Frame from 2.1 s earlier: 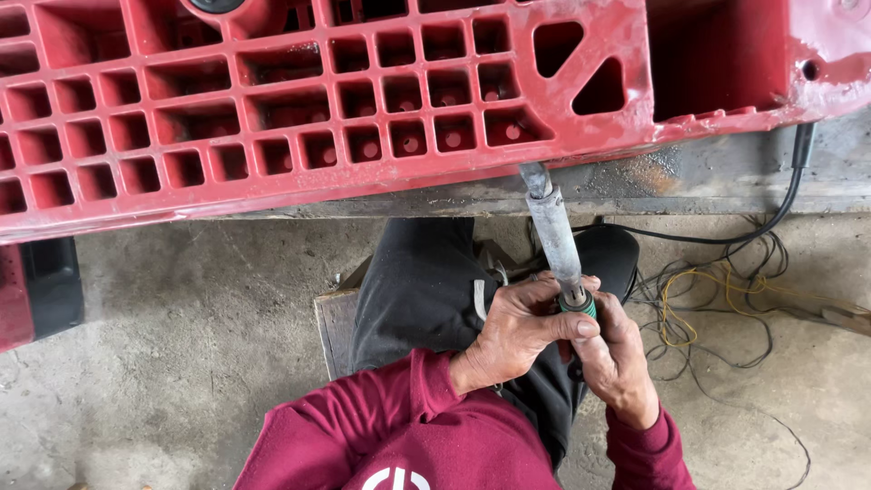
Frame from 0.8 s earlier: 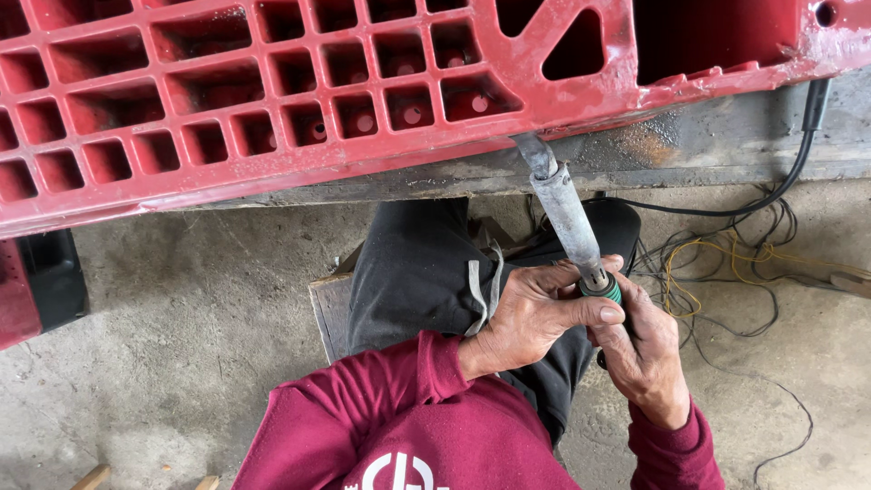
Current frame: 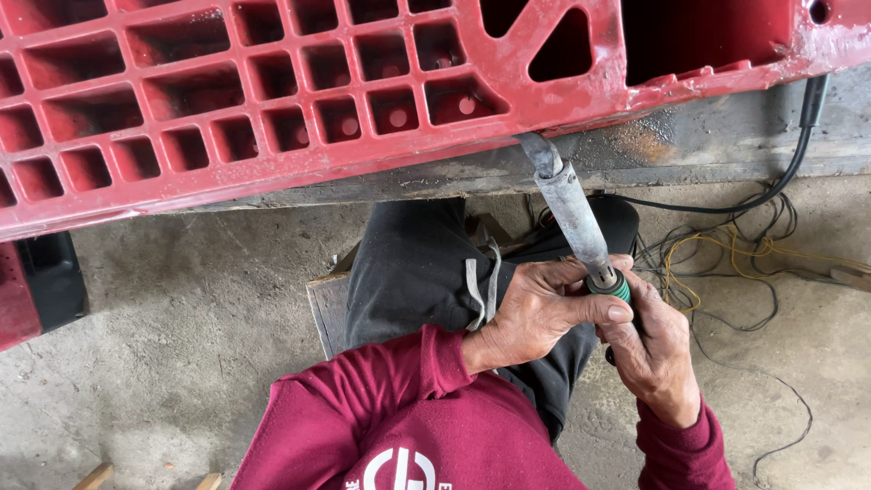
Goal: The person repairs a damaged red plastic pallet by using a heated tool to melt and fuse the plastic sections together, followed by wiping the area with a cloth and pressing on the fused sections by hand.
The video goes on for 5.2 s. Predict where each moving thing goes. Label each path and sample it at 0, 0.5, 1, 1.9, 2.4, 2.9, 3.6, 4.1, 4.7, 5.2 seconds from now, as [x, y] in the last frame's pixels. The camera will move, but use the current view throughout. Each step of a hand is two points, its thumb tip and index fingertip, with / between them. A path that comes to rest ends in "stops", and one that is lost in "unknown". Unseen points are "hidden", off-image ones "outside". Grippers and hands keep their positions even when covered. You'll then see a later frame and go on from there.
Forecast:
soldering iron with green handle: [584, 237] [589, 237] [601, 239] [614, 237] [565, 255] [561, 240] [548, 231] [542, 236] [528, 241] [528, 244]
left hand: [617, 312]/[627, 267] [621, 313]/[633, 271] [637, 315]/[647, 285] [645, 317]/[655, 292] [579, 319]/[587, 289] [581, 303]/[586, 266] [578, 295]/[584, 259] [565, 299]/[578, 267] [544, 308]/[557, 277] [536, 321]/[556, 294]
right hand: [607, 311]/[610, 271] [615, 309]/[618, 270] [626, 310]/[628, 267] [639, 312]/[642, 268] [565, 322]/[559, 293] [570, 303]/[562, 267] [565, 296]/[559, 267] [553, 299]/[550, 277] [532, 306]/[536, 278] [525, 317]/[535, 291]

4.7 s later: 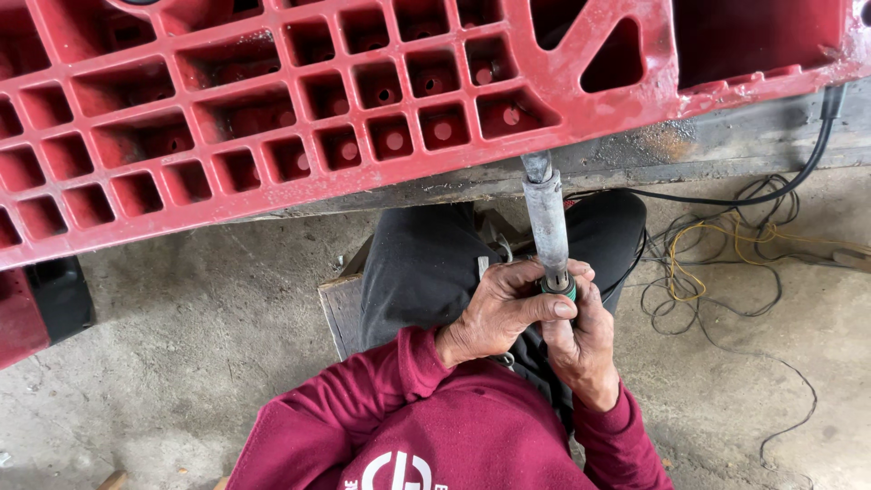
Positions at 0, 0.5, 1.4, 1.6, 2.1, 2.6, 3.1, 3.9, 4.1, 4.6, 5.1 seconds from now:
soldering iron with green handle: [550, 240] [551, 243] [555, 244] [557, 244] [559, 238] [554, 238] [550, 241] [565, 241] [570, 239] [591, 235] [609, 235]
left hand: [568, 308]/[580, 276] [561, 322]/[581, 294] [563, 324]/[587, 291] [563, 326]/[588, 295] [561, 320]/[588, 288] [563, 319]/[583, 293] [567, 320]/[585, 298] [588, 312]/[604, 286] [598, 306]/[612, 274] [620, 304]/[633, 276] [637, 310]/[651, 281]
right hand: [553, 305]/[557, 276] [548, 317]/[557, 291] [548, 315]/[559, 289] [550, 309]/[568, 287] [546, 306]/[561, 284] [547, 310]/[563, 277] [547, 319]/[562, 289] [573, 303]/[584, 281] [585, 304]/[592, 279] [608, 305]/[613, 271] [629, 305]/[632, 266]

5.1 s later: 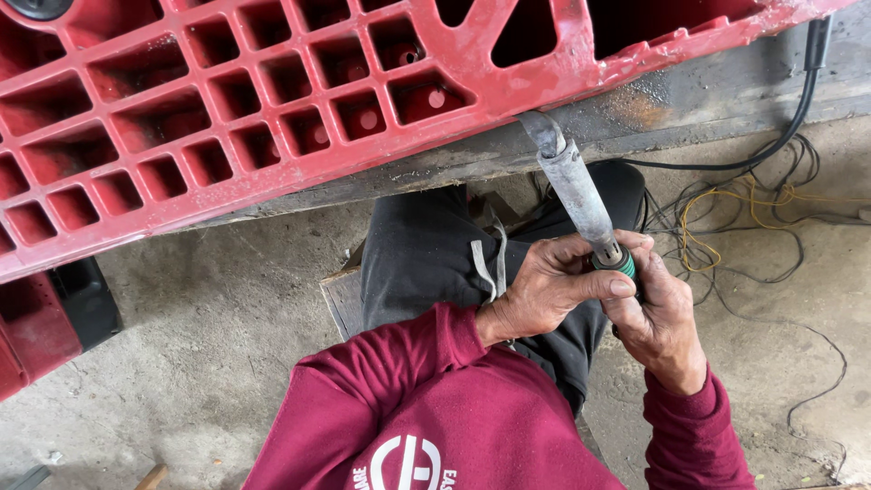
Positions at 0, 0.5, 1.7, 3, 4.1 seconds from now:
soldering iron with green handle: [589, 211] [600, 213] [648, 189] [554, 229] [533, 244]
left hand: [621, 285]/[634, 255] [628, 291]/[643, 261] [692, 264]/[704, 238] [572, 311]/[591, 273] [546, 335]/[564, 294]
right hand: [614, 280]/[616, 241] [621, 290]/[619, 268] [688, 252]/[706, 205] [558, 301]/[578, 266] [537, 324]/[553, 294]

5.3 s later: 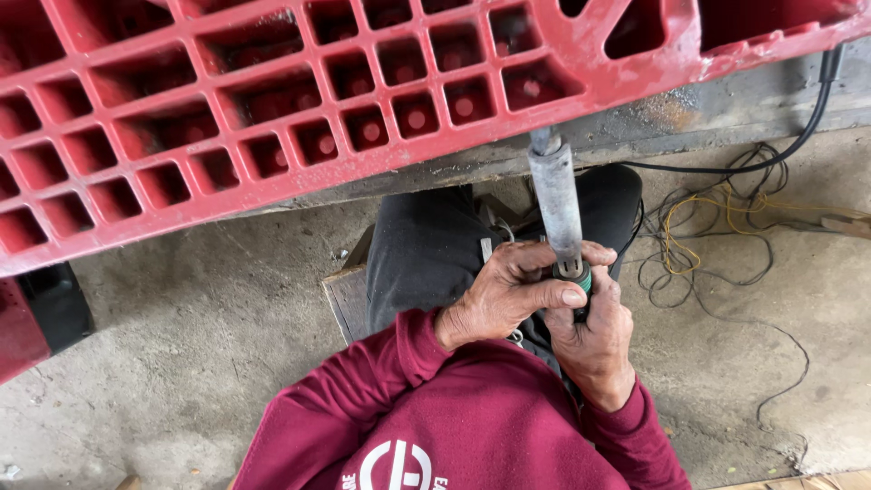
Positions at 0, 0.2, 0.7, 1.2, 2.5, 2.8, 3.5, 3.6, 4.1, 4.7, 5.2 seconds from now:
soldering iron with green handle: [562, 219] [576, 219] [568, 217] [569, 215] [813, 118] [835, 72] [670, 235] [674, 243] [609, 255] [564, 240] [541, 217]
small grey cloth wad: hidden hidden hidden hidden outside outside [610, 139] [618, 141] outside hidden hidden
left hand: [578, 298]/[602, 259] [587, 304]/[602, 266] [593, 293]/[607, 258] [596, 286]/[611, 253] outside unknown
right hand: [551, 293]/[588, 260] [565, 287]/[589, 257] [567, 288]/[581, 257] [577, 286]/[591, 251] [697, 248]/[692, 194] [723, 214]/[707, 156] [607, 327]/[604, 274] [606, 336]/[605, 277] [569, 340]/[597, 290] [539, 312]/[562, 283] [539, 280]/[554, 257]

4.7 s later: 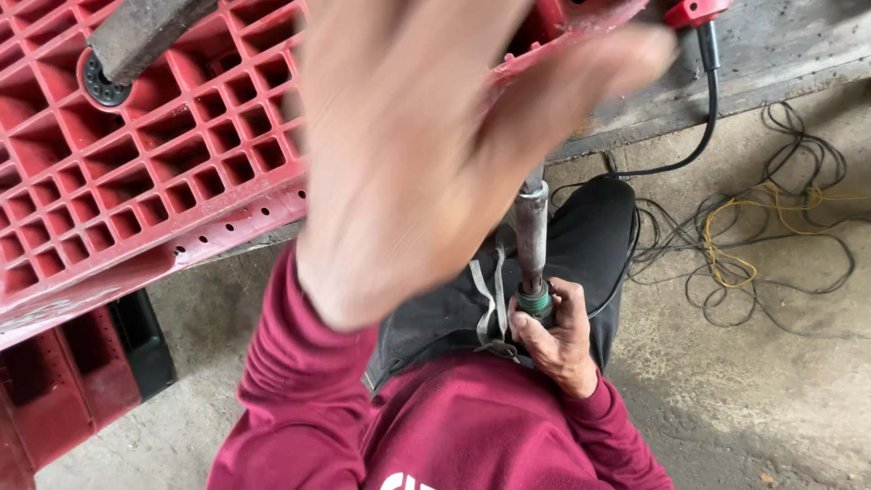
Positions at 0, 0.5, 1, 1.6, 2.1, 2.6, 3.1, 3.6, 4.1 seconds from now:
soldering iron with green handle: [531, 245] [511, 227] [505, 223] [491, 206] [481, 209] [491, 213] [489, 223] [486, 215] [477, 210]
left hand: [541, 78]/[551, 21] [481, 261]/[490, 225] [501, 278]/[522, 252] [493, 297]/[481, 228] [483, 261]/[476, 226] [501, 275]/[492, 234] [522, 287]/[508, 243] [512, 279]/[505, 237] [495, 262]/[487, 228]
right hand: [516, 316]/[537, 286] [517, 286]/[532, 263] [507, 286]/[524, 256] [473, 261]/[478, 241] [465, 260]/[473, 246] [476, 268]/[485, 245] [488, 278]/[495, 266] [483, 271]/[487, 252] [464, 262]/[472, 248]

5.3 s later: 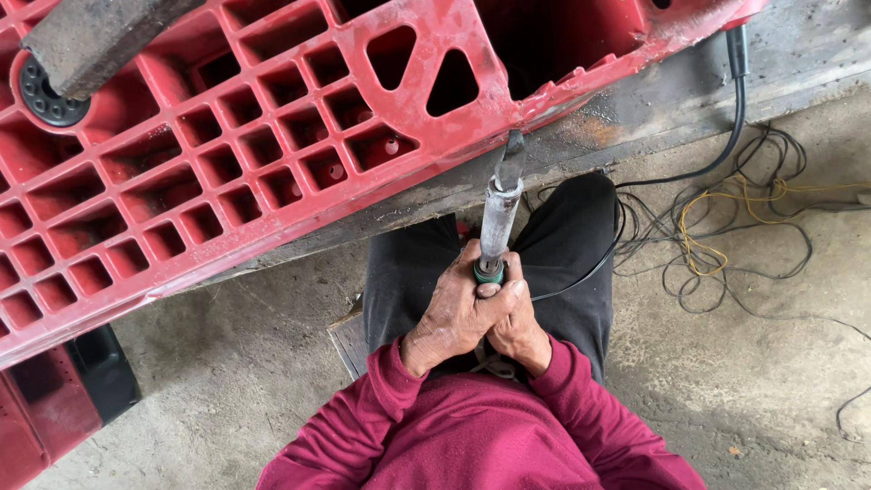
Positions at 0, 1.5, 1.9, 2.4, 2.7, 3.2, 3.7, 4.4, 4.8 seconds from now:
soldering iron with green handle: [497, 229] [497, 237] [497, 236] [498, 236] [501, 234] [500, 242] [482, 239] [495, 229] [498, 233]
left hand: [518, 286]/[501, 256] [521, 295]/[497, 269] [521, 294]/[498, 269] [521, 295]/[499, 269] [530, 297]/[507, 267] [534, 306]/[510, 272] [506, 289]/[488, 260] [519, 292]/[494, 270] [524, 332]/[501, 287]
right hand: [485, 282]/[483, 266] [490, 295]/[483, 280] [488, 294]/[484, 282] [488, 294]/[485, 280] [497, 301]/[493, 281] [498, 304]/[495, 287] [472, 290]/[472, 277] [485, 288]/[482, 276] [499, 298]/[491, 281]

